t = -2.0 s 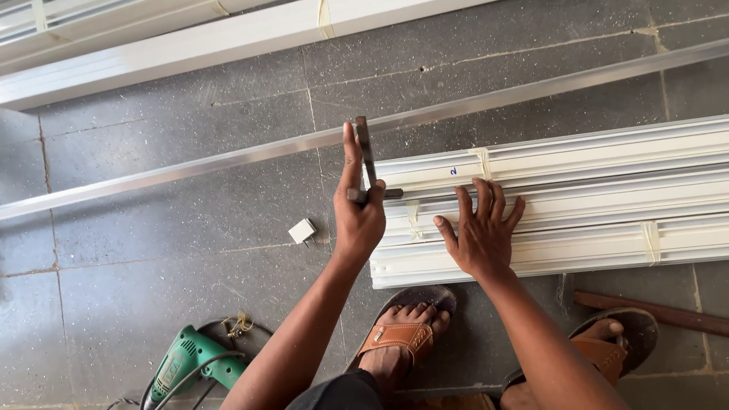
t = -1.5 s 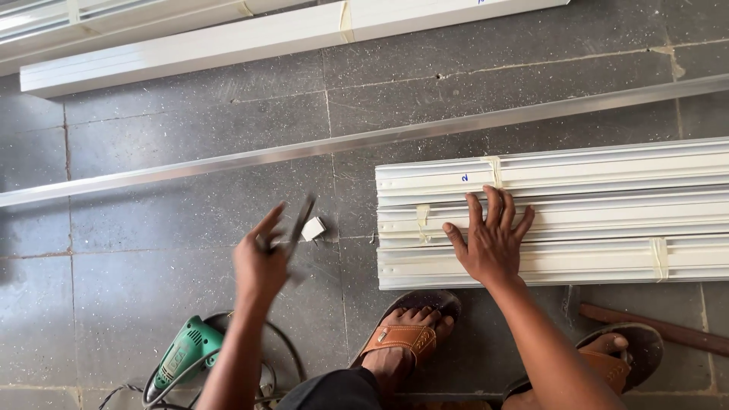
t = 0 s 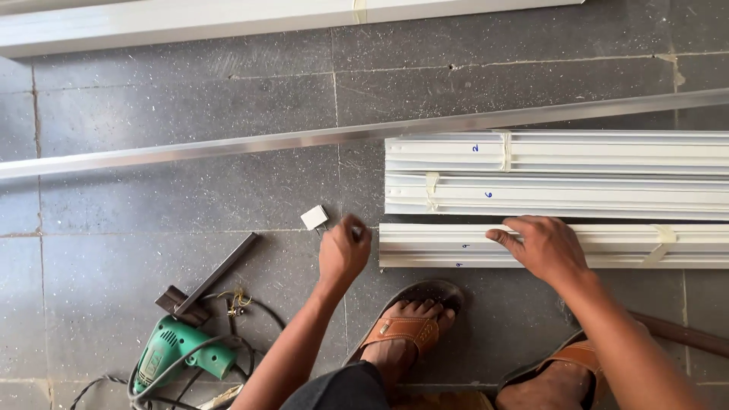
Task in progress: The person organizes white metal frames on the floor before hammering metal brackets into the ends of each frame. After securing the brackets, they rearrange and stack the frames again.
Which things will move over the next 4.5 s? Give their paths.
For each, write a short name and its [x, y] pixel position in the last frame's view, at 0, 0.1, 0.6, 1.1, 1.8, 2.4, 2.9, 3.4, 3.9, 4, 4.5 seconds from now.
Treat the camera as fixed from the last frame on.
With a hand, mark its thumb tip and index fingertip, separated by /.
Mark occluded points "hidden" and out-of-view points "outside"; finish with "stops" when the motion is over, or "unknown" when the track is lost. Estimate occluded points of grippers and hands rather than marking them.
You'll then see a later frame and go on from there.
small white metal bracket: [314, 218] [314, 218] [314, 218] [314, 218] [314, 218] [314, 218] [314, 218] [344, 238] [386, 162] [387, 161] [391, 159]
white frame bundle marked 2: [556, 153] [556, 153] [556, 153] [556, 153] [557, 145] [546, 156] [525, 167] [538, 170] stops
white frame bundle marked 6: [556, 196] [556, 196] [555, 205] [552, 211] [556, 209] [537, 213] stops
white frame bundle marked 9: [555, 246] [555, 247] [547, 260] stops
wooden-handled hammer: [661, 328] [661, 328] [661, 328] [661, 328] [661, 328] [661, 328] [661, 328] [661, 328] [661, 328] [631, 321] [620, 316]
left hand: [369, 232]/[361, 225] [372, 222]/[363, 201] [399, 220]/[382, 182] [394, 214]/[385, 215] [394, 183]/[381, 128] [390, 162]/[381, 175] [322, 184]/[314, 182] [348, 244]/[334, 224] [393, 172]/[390, 152] [394, 169]/[394, 150] [388, 164]/[396, 152]
right hand: [487, 236]/[504, 228] [488, 233]/[503, 233] [496, 233]/[516, 194] [507, 221]/[525, 192] [530, 193]/[549, 191] [545, 188]/[570, 142] [546, 162]/[559, 146] [643, 258]/[660, 265] [611, 314]/[644, 304] [608, 318]/[635, 308] [632, 330]/[642, 309]

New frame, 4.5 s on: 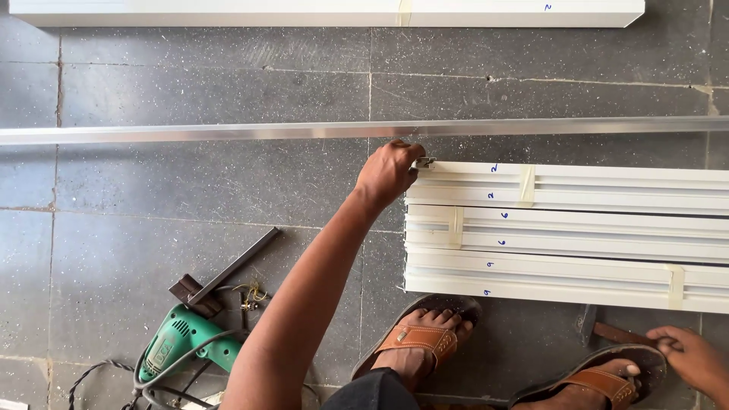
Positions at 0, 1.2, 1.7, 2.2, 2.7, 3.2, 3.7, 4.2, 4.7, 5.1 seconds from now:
small white metal bracket: [423, 163] [420, 166] [420, 163] [415, 166] [420, 180] stops
wooden-handled hammer: [657, 346] [496, 244] [465, 235] [456, 247] [479, 257] [473, 260] [466, 265] [468, 265] [466, 261] [464, 259]
left hand: [414, 166]/[424, 155] [415, 168]/[422, 160] [412, 169]/[418, 143] [412, 168]/[417, 148] [423, 187]/[426, 169] [419, 192]/[422, 175] [410, 190]/[419, 173] stops
right hand: [633, 353]/[643, 333] [490, 255]/[499, 237] [463, 252]/[480, 207] [453, 255]/[477, 211] [474, 267]/[488, 226] [468, 270]/[478, 234] [464, 273]/[471, 239] [466, 273]/[476, 234] stops

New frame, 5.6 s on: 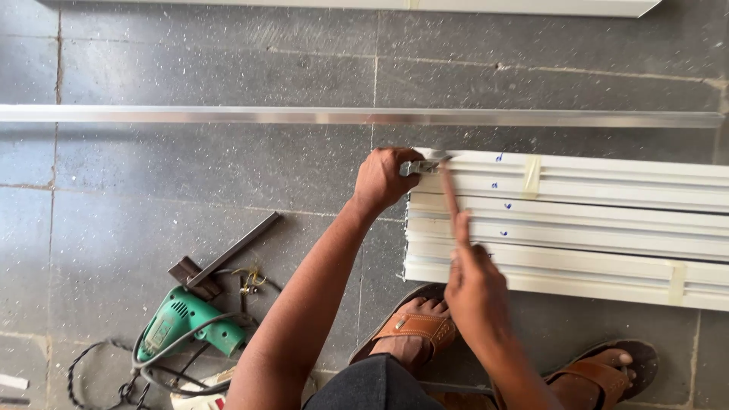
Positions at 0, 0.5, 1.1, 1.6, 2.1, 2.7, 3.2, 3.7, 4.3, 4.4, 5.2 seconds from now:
small white metal bracket: [419, 167] [419, 171] [415, 182] [416, 181] [415, 181] [413, 181] [413, 178] [418, 198] [415, 199] [415, 198] [407, 199]
wooden-handled hammer: [462, 239] [476, 242] [484, 247] [482, 248] [481, 249] [464, 258] [477, 245] [486, 245] [476, 253] [475, 257] [453, 271]
left hand: [417, 177]/[422, 160] [417, 179]/[420, 162] [415, 190]/[416, 173] [412, 188]/[416, 174] [410, 188]/[415, 173] [411, 188]/[415, 172] [412, 186]/[409, 167] [417, 206]/[418, 190] stops
right hand: [454, 252]/[474, 213] [465, 256]/[484, 213] [474, 256]/[492, 216] [472, 257]/[488, 219] [472, 258]/[487, 219] [454, 272]/[469, 230] [466, 262]/[483, 222] [474, 255]/[493, 217] [466, 266]/[483, 228] [462, 271]/[481, 233] [449, 295]/[461, 251]

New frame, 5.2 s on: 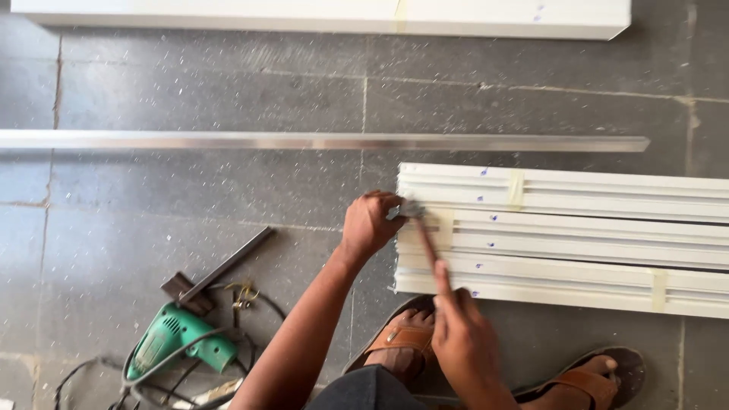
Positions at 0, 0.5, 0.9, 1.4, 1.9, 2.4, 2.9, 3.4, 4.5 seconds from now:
small white metal bracket: [399, 211] [408, 233] [411, 228] [406, 228] [406, 226] [403, 227] [392, 222] [410, 239] [404, 241]
wooden-handled hammer: [444, 281] [478, 272] [474, 275] [471, 276] [463, 294] [456, 303] [487, 286] [475, 293] [455, 315]
left hand: [405, 219]/[407, 203] [405, 237]/[404, 221] [407, 236]/[407, 219] [403, 234]/[406, 220] [405, 233]/[406, 220] [403, 235]/[406, 221] [401, 236]/[399, 216] [402, 247]/[405, 230] [401, 240]/[406, 230]
right hand: [441, 304]/[452, 261] [469, 285]/[484, 247] [466, 286]/[479, 247] [464, 287]/[476, 247] [452, 310]/[469, 273] [449, 322]/[459, 282] [477, 301]/[494, 262] [464, 303]/[479, 264] [450, 330]/[458, 293]

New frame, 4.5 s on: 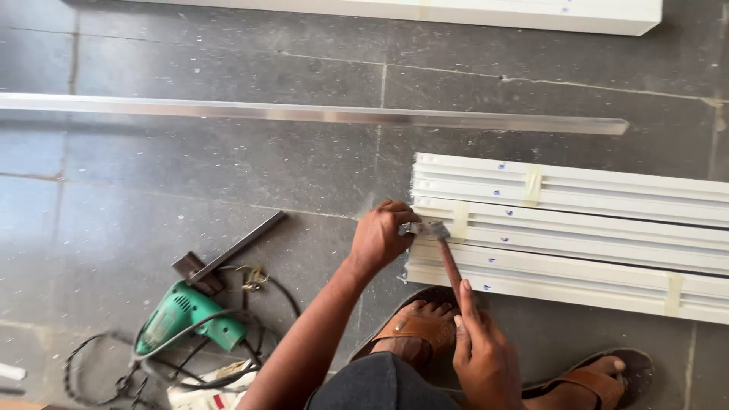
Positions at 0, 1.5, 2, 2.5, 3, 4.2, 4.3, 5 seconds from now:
small white metal bracket: [413, 229] [425, 248] [427, 236] [423, 236] [419, 235] [456, 199] [441, 225] [422, 248]
wooden-handled hammer: [464, 303] [499, 284] [497, 283] [532, 285] [528, 300] [600, 295] [564, 302] [543, 291]
left hand: [410, 228]/[416, 218] [432, 257]/[424, 239] [425, 243]/[424, 226] [417, 239]/[424, 226] [415, 238]/[423, 225] [455, 212]/[459, 195] [439, 235]/[447, 219] [418, 252]/[426, 238]
right hand: [458, 318]/[468, 281] [492, 298]/[501, 256] [489, 297]/[496, 258] [519, 290]/[532, 285] [504, 296]/[519, 284] [600, 313]/[608, 300] [554, 307]/[556, 293] [508, 287]/[516, 265]

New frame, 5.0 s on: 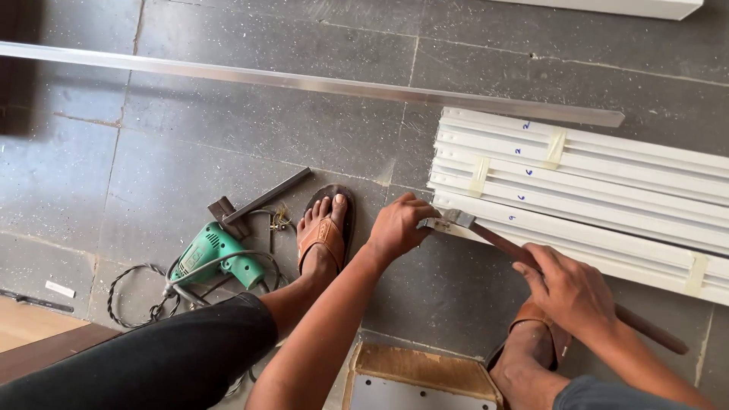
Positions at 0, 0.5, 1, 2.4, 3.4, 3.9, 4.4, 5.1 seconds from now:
small white metal bracket: [434, 223] [433, 211] [434, 211] [433, 210] [431, 208] [440, 208] [432, 215] [437, 216]
wooden-handled hammer: [552, 274] [549, 270] [545, 263] [545, 266] [526, 255] [714, 107] [533, 242] [551, 249]
right hand: [517, 267]/[528, 248] [519, 264]/[530, 247] [513, 257]/[525, 241] [511, 259]/[523, 245] [507, 257]/[519, 247] [668, 148]/[687, 141] [500, 241]/[525, 251] [513, 240]/[535, 253]

